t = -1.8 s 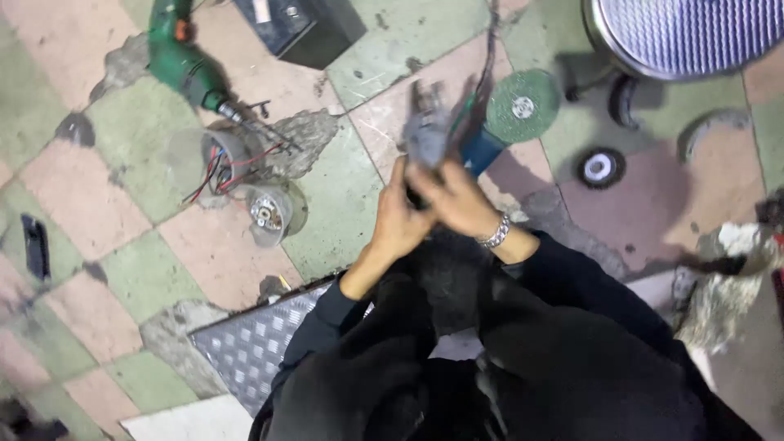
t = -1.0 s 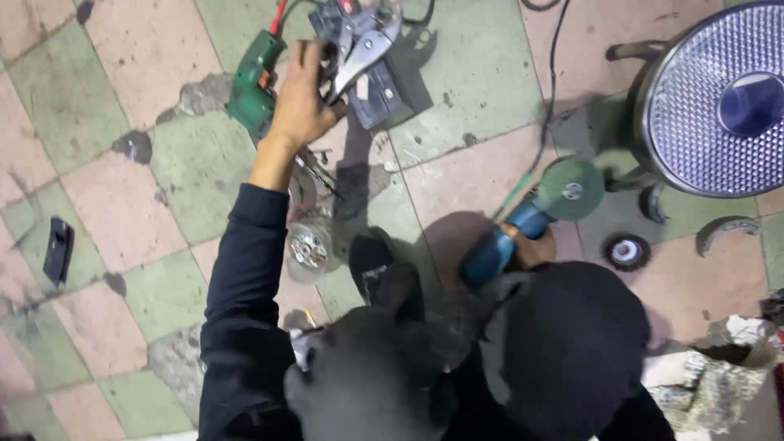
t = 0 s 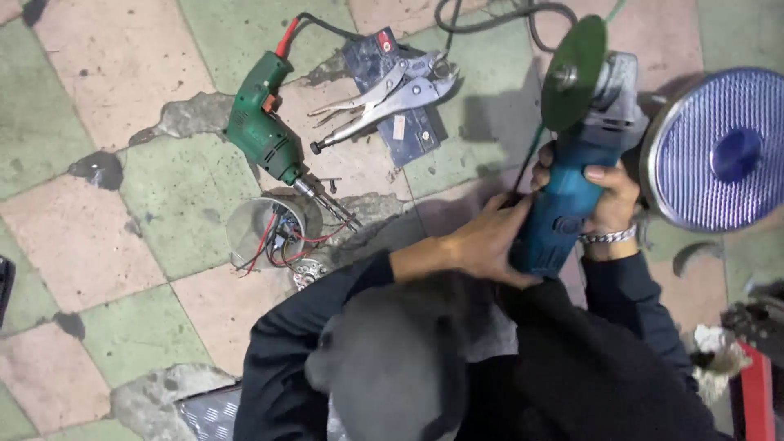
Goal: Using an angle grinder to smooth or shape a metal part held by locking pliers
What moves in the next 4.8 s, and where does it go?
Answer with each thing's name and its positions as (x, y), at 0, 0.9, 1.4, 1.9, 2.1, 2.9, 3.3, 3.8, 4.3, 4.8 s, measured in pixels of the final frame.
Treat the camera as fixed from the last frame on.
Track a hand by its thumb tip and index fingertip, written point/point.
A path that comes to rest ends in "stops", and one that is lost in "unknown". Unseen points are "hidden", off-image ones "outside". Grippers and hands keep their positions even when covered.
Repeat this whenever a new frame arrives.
silver locking pliers with metal ring: (392, 97) (392, 97) (400, 106) (411, 84) (412, 84) (401, 77) (413, 71) (409, 77) (410, 90) (409, 92)
blue angle grinder with green disc: (578, 165) (654, 113) (571, 94) (513, 73) (531, 86) (502, 84) (501, 77) (499, 81) (496, 98) (498, 93)
left hand: (533, 283)/(535, 198) (451, 179)/(461, 149) (393, 138)/(371, 151) (406, 121)/(370, 125) (412, 132)/(396, 139) (405, 120)/(369, 119) (414, 115)/(379, 116) (411, 122)/(377, 122) (411, 135)/(378, 134) (411, 138)/(379, 136)
right hand: (592, 175)/(565, 132) (618, 121)/(611, 85) (578, 167)/(595, 113) (545, 169)/(554, 117) (565, 174)/(574, 117) (554, 159)/(549, 100) (549, 152)/(545, 97) (549, 156)/(541, 99) (551, 167)/(537, 108) (547, 160)/(541, 102)

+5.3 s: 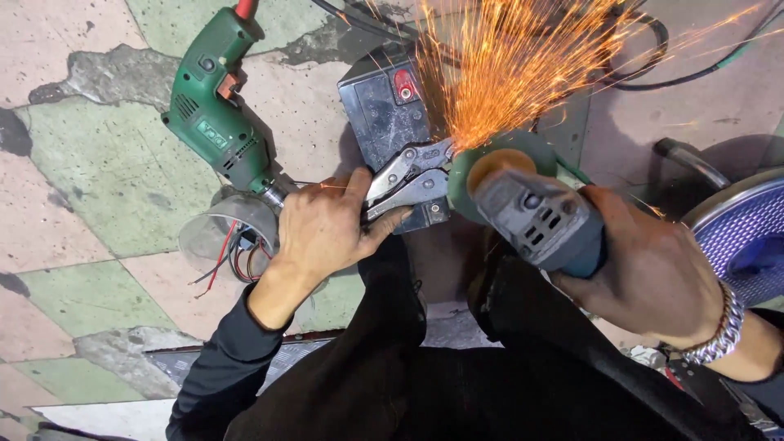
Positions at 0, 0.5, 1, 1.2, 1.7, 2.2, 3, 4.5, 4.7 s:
blue angle grinder with green disc: (541, 220) (543, 212) (574, 212) (568, 214) (563, 205) (548, 212) (517, 244) stops
right hand: (563, 275)/(582, 201) (562, 272)/(581, 193) (584, 267)/(623, 188) (578, 265)/(620, 186) (573, 260)/(613, 184) (566, 267)/(593, 188) (545, 300)/(561, 213) (550, 300)/(566, 215) (550, 304)/(562, 214)

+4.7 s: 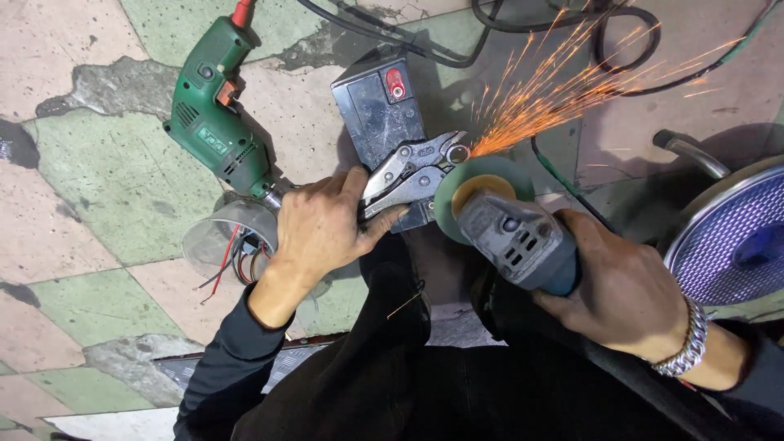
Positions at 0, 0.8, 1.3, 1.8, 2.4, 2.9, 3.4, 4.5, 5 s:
blue angle grinder with green disc: (516, 238) (542, 213) (542, 198) (549, 197) (546, 190) (545, 182) (555, 166) (551, 153) (541, 166)
right hand: (548, 300)/(558, 210) (562, 272)/(583, 201) (561, 263)/(584, 181) (565, 262)/(588, 190) (562, 254)/(591, 178) (562, 244)/(591, 169) (563, 226)/(605, 156) (556, 212)/(602, 136) (560, 225)/(594, 152)

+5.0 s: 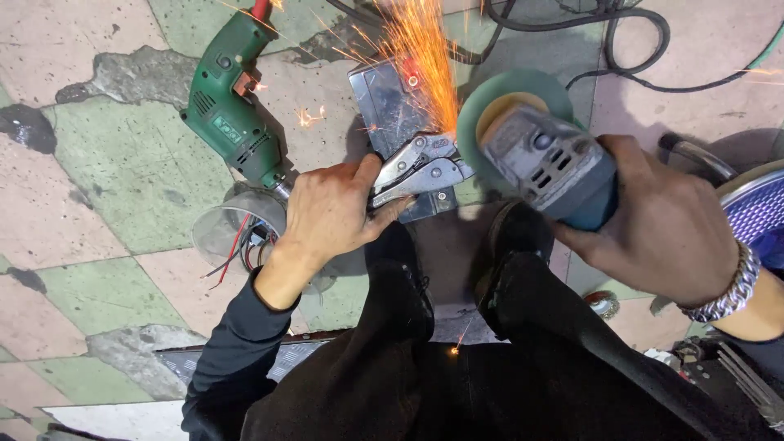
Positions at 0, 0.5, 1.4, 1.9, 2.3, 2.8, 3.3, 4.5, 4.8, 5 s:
blue angle grinder with green disc: (549, 160) (551, 162) (554, 164) (555, 170) (558, 162) (550, 167) (551, 161) (525, 220) (530, 211) (534, 205)
left hand: (402, 193)/(366, 178) (405, 194)/(364, 177) (408, 195)/(363, 178) (404, 194)/(364, 175) (403, 195)/(363, 175) (402, 193)/(362, 175) (402, 194)/(363, 171) (411, 207)/(370, 195) stops
right hand: (567, 219)/(601, 147) (570, 221)/(602, 148) (569, 215)/(603, 149) (575, 227)/(604, 152) (570, 218)/(607, 147) (572, 227)/(602, 147) (566, 221)/(597, 153) (556, 285)/(562, 197) (557, 274)/(570, 198) (559, 267)/(573, 192)

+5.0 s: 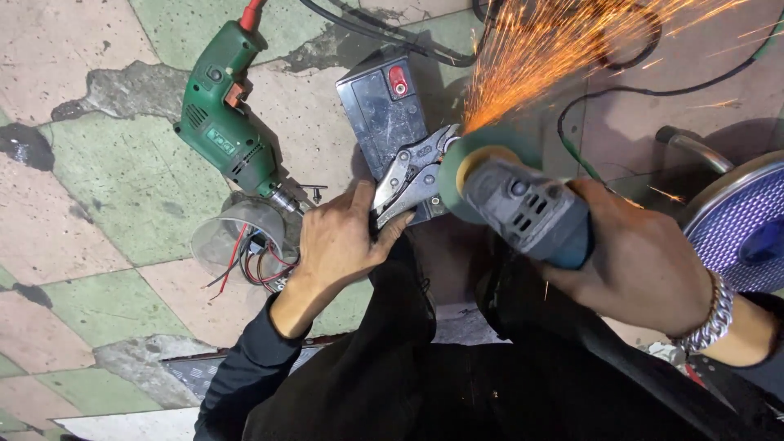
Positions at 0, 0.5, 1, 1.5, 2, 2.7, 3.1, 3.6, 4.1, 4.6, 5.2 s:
blue angle grinder with green disc: (528, 207) (532, 206) (532, 211) (537, 190) (530, 200) (566, 164) (553, 191) (548, 188) (540, 186) (543, 189) (568, 178)
right hand: (554, 269)/(566, 193) (562, 273)/(578, 185) (564, 273)/(578, 182) (559, 256)/(583, 178) (560, 264)/(573, 180) (576, 229)/(610, 154) (576, 245)/(609, 181) (575, 250)/(592, 174) (569, 245)/(596, 155) (573, 248)/(595, 167) (579, 234)/(623, 164)

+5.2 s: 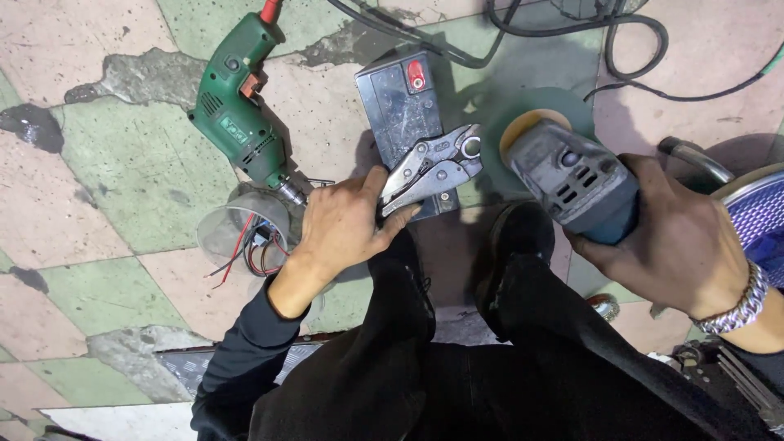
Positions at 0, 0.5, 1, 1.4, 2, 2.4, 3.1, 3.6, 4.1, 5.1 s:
blue angle grinder with green disc: (573, 179) (570, 174) (551, 185) (546, 218) (512, 227) (511, 226) (513, 227) (522, 215) (519, 221) (525, 212)
left hand: (408, 205)/(375, 185) (409, 206)/(381, 182) (408, 206)/(374, 190) (413, 212)/(374, 195) (416, 216)/(374, 200) (415, 214)/(375, 197) (414, 216)/(378, 158) (415, 214)/(376, 199) stops
right hand: (583, 234)/(628, 167) (576, 228)/(623, 155) (573, 239)/(603, 167) (564, 285)/(587, 210) (538, 288)/(558, 200) (537, 290)/(551, 204) (540, 290)/(548, 206) (549, 281)/(559, 201) (547, 284)/(555, 202) (555, 278)/(564, 197)

